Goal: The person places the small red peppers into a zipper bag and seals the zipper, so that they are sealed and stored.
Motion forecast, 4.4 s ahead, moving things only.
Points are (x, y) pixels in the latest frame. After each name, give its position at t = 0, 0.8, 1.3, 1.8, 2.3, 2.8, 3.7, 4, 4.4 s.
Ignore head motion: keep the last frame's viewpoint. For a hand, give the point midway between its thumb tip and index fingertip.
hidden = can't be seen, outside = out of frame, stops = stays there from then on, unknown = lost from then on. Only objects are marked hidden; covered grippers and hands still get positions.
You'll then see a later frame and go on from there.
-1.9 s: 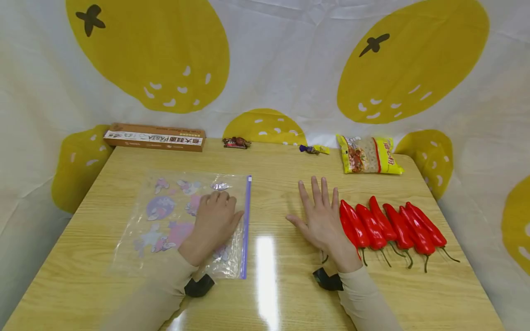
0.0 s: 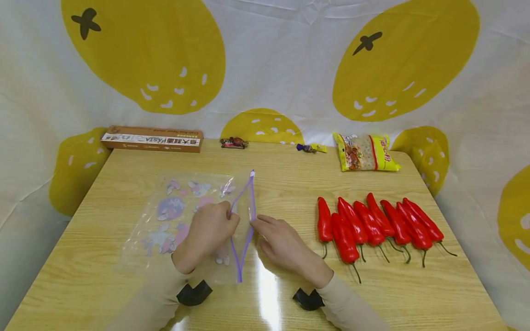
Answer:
clear zipper bag with purple zip: (189, 223) (198, 225) (182, 226) (178, 228) (179, 228) (180, 229) (183, 229) (181, 229) (179, 229)
small red pepper: (325, 221) (325, 221) (325, 221) (321, 216) (318, 218) (275, 214) (234, 229) (231, 229) (190, 225)
left hand: (225, 223) (204, 210) (217, 213) (217, 215) (217, 215) (220, 216) (223, 218) stops
right hand: (254, 232) (260, 230) (275, 220) (323, 231) (320, 231) (293, 224) (249, 232) (241, 234) (229, 230)

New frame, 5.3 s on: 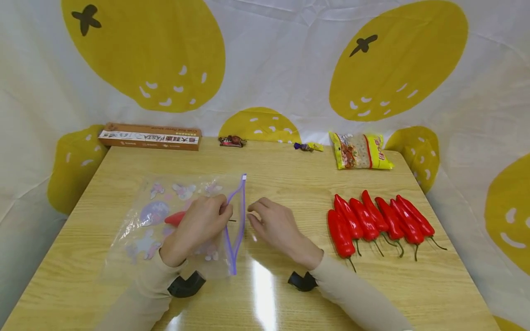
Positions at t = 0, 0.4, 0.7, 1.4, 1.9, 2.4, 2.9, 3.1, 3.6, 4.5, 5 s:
small red pepper: (340, 234) (340, 234) (336, 232) (336, 231) (295, 224) (246, 236) (235, 234) (230, 236) (220, 242) (211, 240) (181, 233)
right hand: (248, 215) (329, 222) (353, 241) (343, 247) (310, 236) (259, 237) (253, 236) (251, 239) (241, 243) (229, 238) (232, 237)

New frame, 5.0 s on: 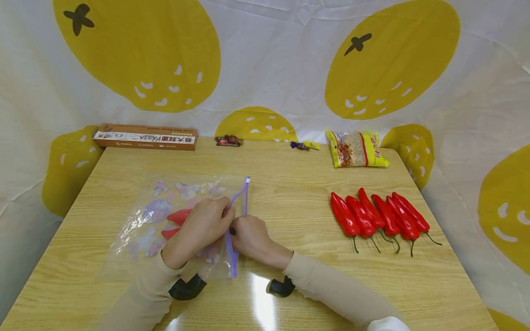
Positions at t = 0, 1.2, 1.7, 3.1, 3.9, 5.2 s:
small red pepper: (344, 215) (341, 213) (340, 212) (245, 243) (213, 247) (199, 248)
right hand: (230, 237) (351, 212) (347, 225) (259, 241) (233, 244) (227, 238)

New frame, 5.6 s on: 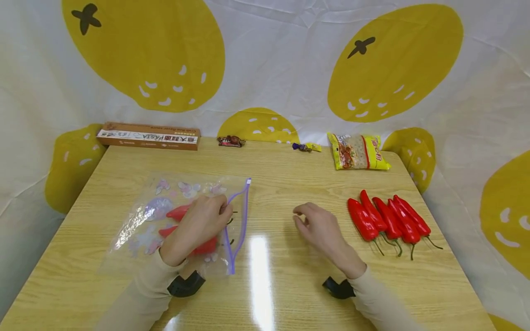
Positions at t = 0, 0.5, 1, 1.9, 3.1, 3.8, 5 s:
small red pepper: (362, 220) (358, 215) (358, 215) (293, 217) (234, 234) (216, 235) (215, 239)
right hand: (295, 217) (364, 214) (365, 225) (304, 223) (247, 236) (228, 236) (252, 229)

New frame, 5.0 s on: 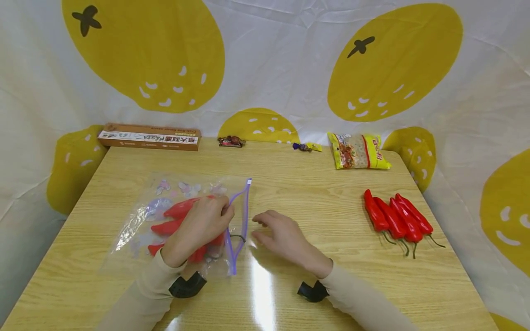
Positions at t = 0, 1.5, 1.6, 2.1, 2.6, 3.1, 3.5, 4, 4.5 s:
small red pepper: (375, 211) (370, 208) (365, 205) (298, 210) (255, 230) (242, 228) (235, 225) (230, 222) hidden
right hand: (253, 229) (375, 217) (372, 213) (313, 218) (274, 230) (256, 230) (243, 228) (231, 226) (228, 226)

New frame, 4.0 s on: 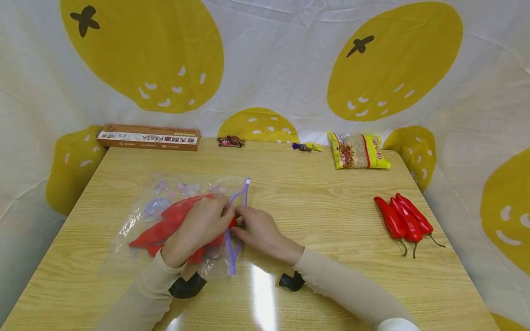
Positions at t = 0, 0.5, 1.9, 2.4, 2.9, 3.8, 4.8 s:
small red pepper: (390, 218) (390, 218) (387, 217) (381, 213) (296, 214) (236, 230) (214, 240)
right hand: (230, 226) (227, 226) (403, 222) (392, 226) (307, 222) (248, 233) (225, 235)

